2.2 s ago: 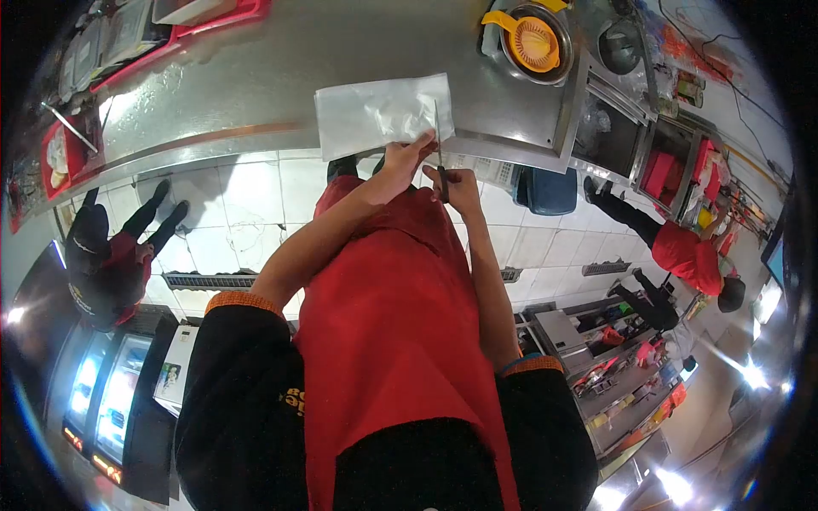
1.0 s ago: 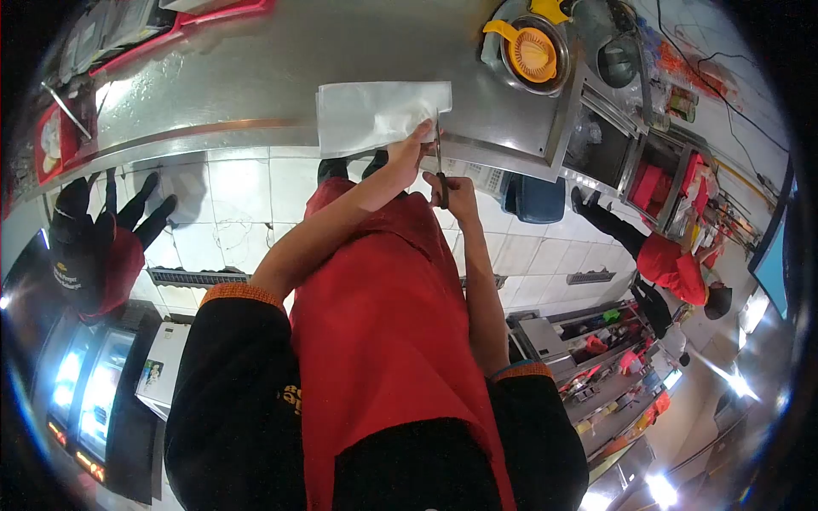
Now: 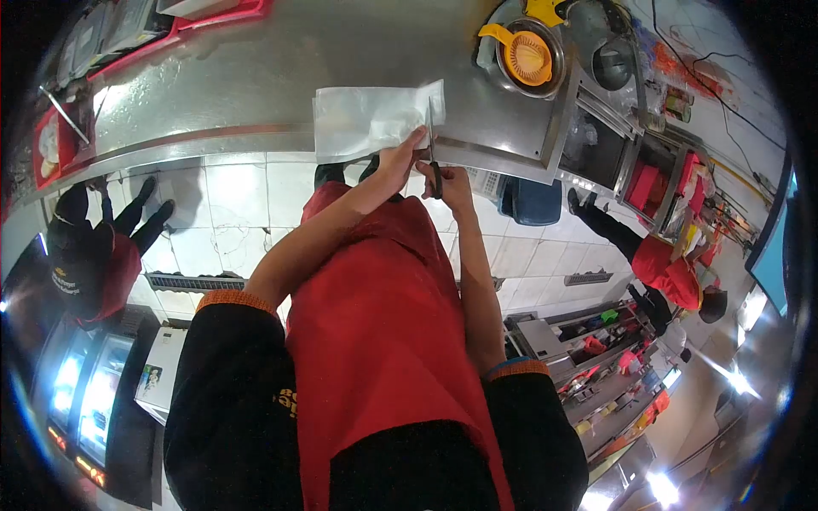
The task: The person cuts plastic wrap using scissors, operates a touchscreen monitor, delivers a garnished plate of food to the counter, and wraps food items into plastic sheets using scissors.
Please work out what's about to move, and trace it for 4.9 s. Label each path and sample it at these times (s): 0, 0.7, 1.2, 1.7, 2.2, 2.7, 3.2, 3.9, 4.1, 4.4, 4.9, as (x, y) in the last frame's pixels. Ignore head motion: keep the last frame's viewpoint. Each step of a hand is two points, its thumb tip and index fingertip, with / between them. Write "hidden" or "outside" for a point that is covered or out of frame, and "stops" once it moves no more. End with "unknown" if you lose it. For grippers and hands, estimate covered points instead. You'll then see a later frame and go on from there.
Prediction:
stack of clear plastic sheets: (377, 121) (377, 123) (378, 124) (380, 123) (367, 98) (326, 99) (318, 96) (314, 106) (313, 115) (299, 112) (296, 108)
black-handled scissors: (433, 158) (437, 157) (438, 152) (440, 145) (463, 130) (450, 133) (410, 87) (410, 113) (395, 108) (370, 107) (362, 99)
narrow plastic offcut strip: hidden hidden hidden hidden (458, 89) (424, 106) (435, 102) (447, 99) stops
left hand: (422, 129)/(427, 133) (422, 135)/(425, 139) (422, 141)/(428, 157) (422, 144)/(423, 145) (405, 124)/(392, 99) (363, 130)/(354, 110) (340, 131)/(339, 108) (328, 149)/(328, 125) (329, 166)/(330, 144) (331, 192)/(348, 176) (329, 143)/(344, 134)
right hand: (419, 166)/(427, 186) (422, 165)/(433, 185) (424, 157)/(434, 180) (427, 149)/(436, 171) (451, 126)/(447, 148) (449, 122)/(456, 118) (408, 116)/(420, 107) (394, 131)/(396, 130) (376, 130)/(383, 135) (348, 130)/(355, 132) (346, 130)/(354, 132)

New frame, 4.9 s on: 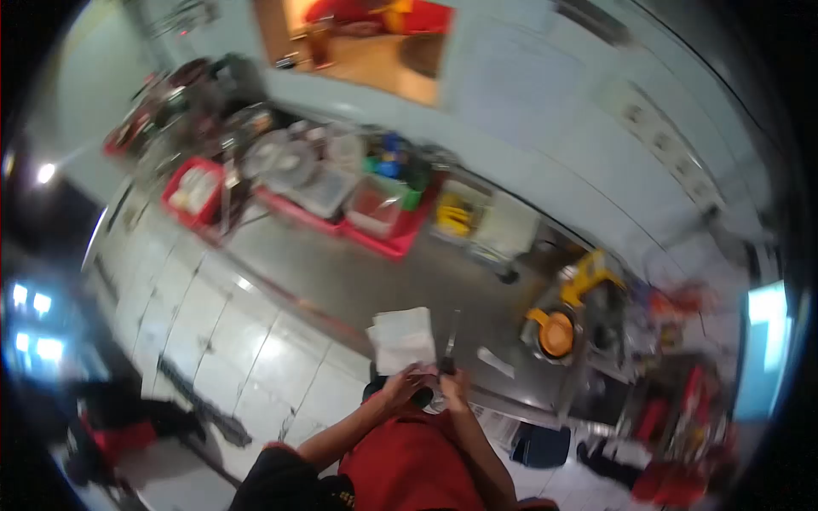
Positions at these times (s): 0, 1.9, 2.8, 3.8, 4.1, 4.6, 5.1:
stack of clear plastic sheets: (403, 340) (413, 338) (409, 342) (405, 331) (408, 323) (447, 338) (457, 353)
black-handled scissors: (450, 351) hidden (442, 405) (444, 390) (465, 369) stops
left hand: (414, 372)/(424, 370) (431, 372)/(434, 369) (430, 373)/(433, 370) (422, 344)/(420, 341) (420, 333)/(423, 326) (439, 336)/(445, 333) (447, 348)/(452, 345)
right hand: (434, 368)/(438, 371) (443, 429)/(439, 425) (439, 408)/(439, 421) (441, 397)/(450, 405) (461, 382)/(470, 383) (606, 378)/(612, 376) unknown

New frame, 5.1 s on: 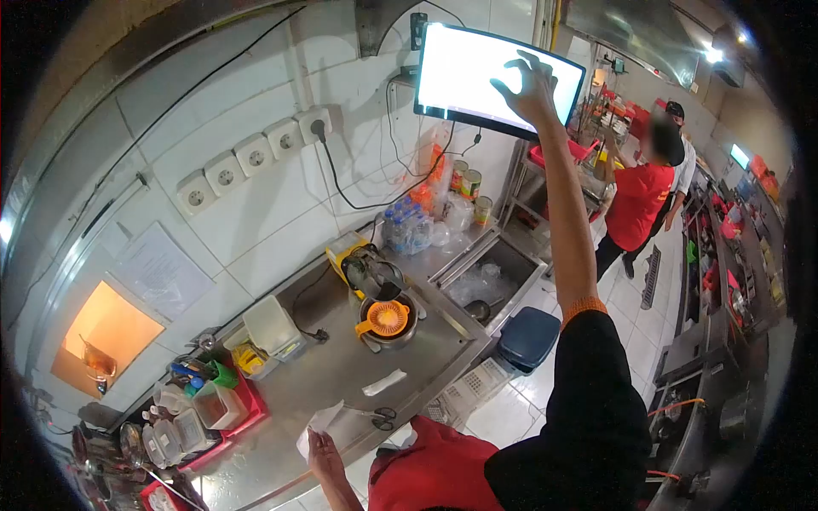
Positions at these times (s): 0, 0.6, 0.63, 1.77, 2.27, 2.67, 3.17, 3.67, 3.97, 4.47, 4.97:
stack of clear plastic sheets: (318, 428) (321, 428) (320, 428) (317, 429) (318, 431) (318, 438) (306, 447) (312, 453) (317, 460) outside (258, 504)
left hand: (308, 434)/(310, 428) (310, 434)/(311, 429) (310, 434)/(311, 429) (307, 436)/(307, 431) (307, 438)/(309, 434) (310, 438)/(312, 429) (312, 439)/(310, 436) (323, 450)/(320, 446) (320, 485)/(313, 478) (282, 509)/outside (272, 505)/(241, 507)
right hand: (498, 81)/(511, 67) (489, 92)/(501, 84) (488, 92)/(500, 85) (467, 80)/(482, 72) (457, 101)/(469, 92) (382, 260)/(384, 247) (332, 434)/(313, 427) (319, 416)/(320, 416) (346, 340)/(339, 339) (377, 422)/(382, 406) (373, 421)/(366, 403)

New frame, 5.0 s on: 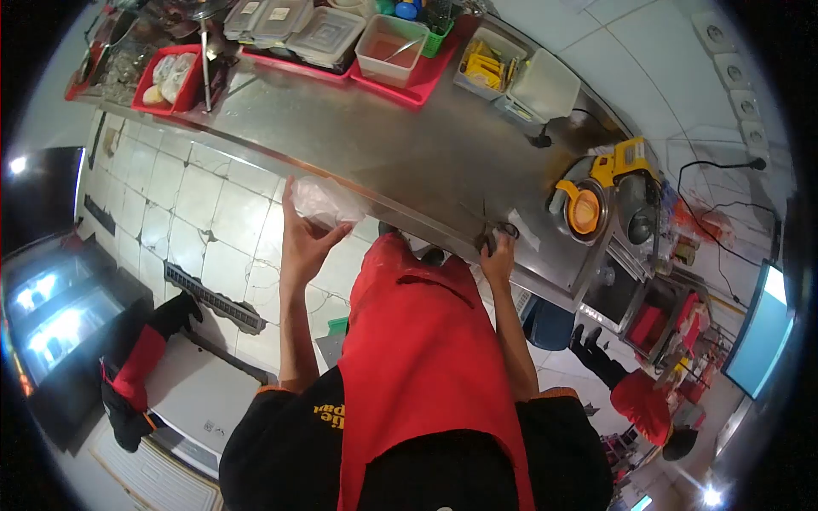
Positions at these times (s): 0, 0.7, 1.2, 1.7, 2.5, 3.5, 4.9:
stack of clear plastic sheets: (327, 202) (362, 202) (428, 203) (461, 221) (535, 393) (552, 389) (614, 447)
black-handled scissors: (487, 230) (487, 230) (487, 230) (478, 223) (519, 396) (542, 388) (609, 450)
narrow plastic offcut strip: (524, 229) (524, 229) (519, 228) (516, 256) (521, 412) hidden hidden
left hand: (348, 225)/(294, 179) (378, 230)/(346, 165) (421, 238)/(415, 169) (453, 251)/(454, 184) (515, 410)/(536, 390) (549, 398)/(545, 382) (613, 453)/(613, 448)
right hand: (485, 244)/(503, 229) (498, 239)/(506, 227) (516, 240)/(524, 234) (491, 242)/(498, 234) (520, 418)/(529, 410) (545, 346)/(549, 343) (609, 454)/(610, 453)

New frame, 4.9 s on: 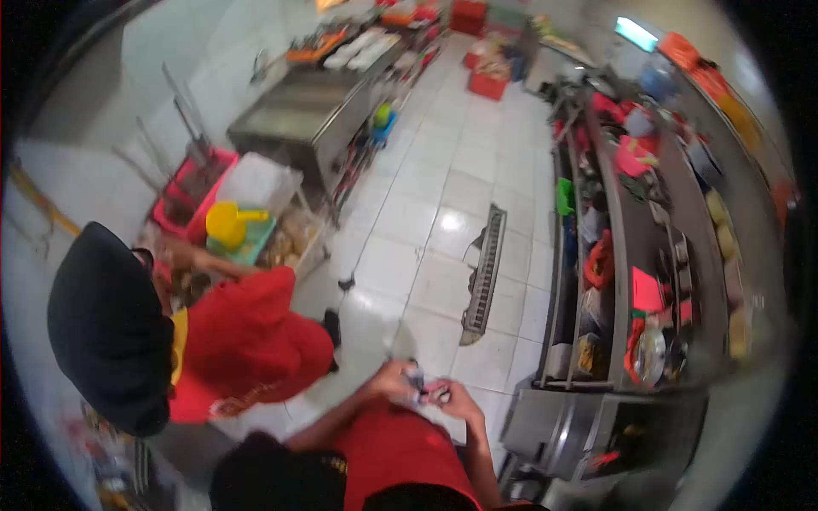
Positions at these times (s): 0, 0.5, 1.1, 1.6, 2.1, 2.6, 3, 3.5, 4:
stack of clear plastic sheets: (406, 383) (449, 215) (471, 101) (476, 50) (446, 24) (399, 9) (385, 23) stops
black-handled scissors: (423, 388) (516, 243) (499, 110) (523, 90) (485, 40) (446, 19) (425, 17) (412, 16) (412, 8)
left hand: (416, 394)/(416, 377) (513, 236)/(505, 230) (490, 102)/(475, 85) (484, 50)/(475, 41) (447, 19)/(438, 14) (401, 6)/(392, 2) (388, 23)/(379, 22) (393, 17)/(386, 13) (406, 4)/(404, 4)
right hand: (426, 398)/(428, 388) (510, 241)/(507, 233) (511, 117)/(506, 116) (525, 94)/(523, 95) (487, 44)/(487, 45) (450, 23)/(449, 23) (430, 20)/(429, 19) (417, 17)/(415, 16) outside

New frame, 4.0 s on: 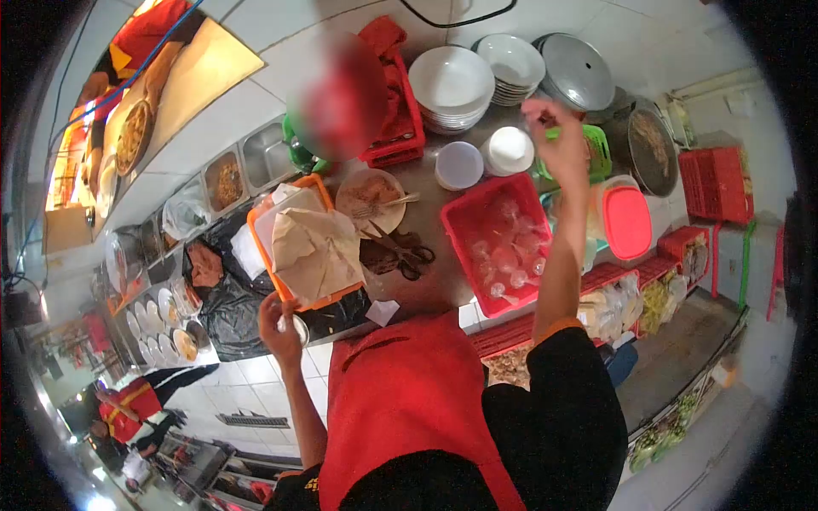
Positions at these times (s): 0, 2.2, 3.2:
left hand: (286, 304)/(280, 295) (367, 409)/(332, 390) (328, 500)/(316, 509)
right hand: (531, 121)/(526, 110) (436, 368)/(413, 356) (303, 469)/(303, 468)

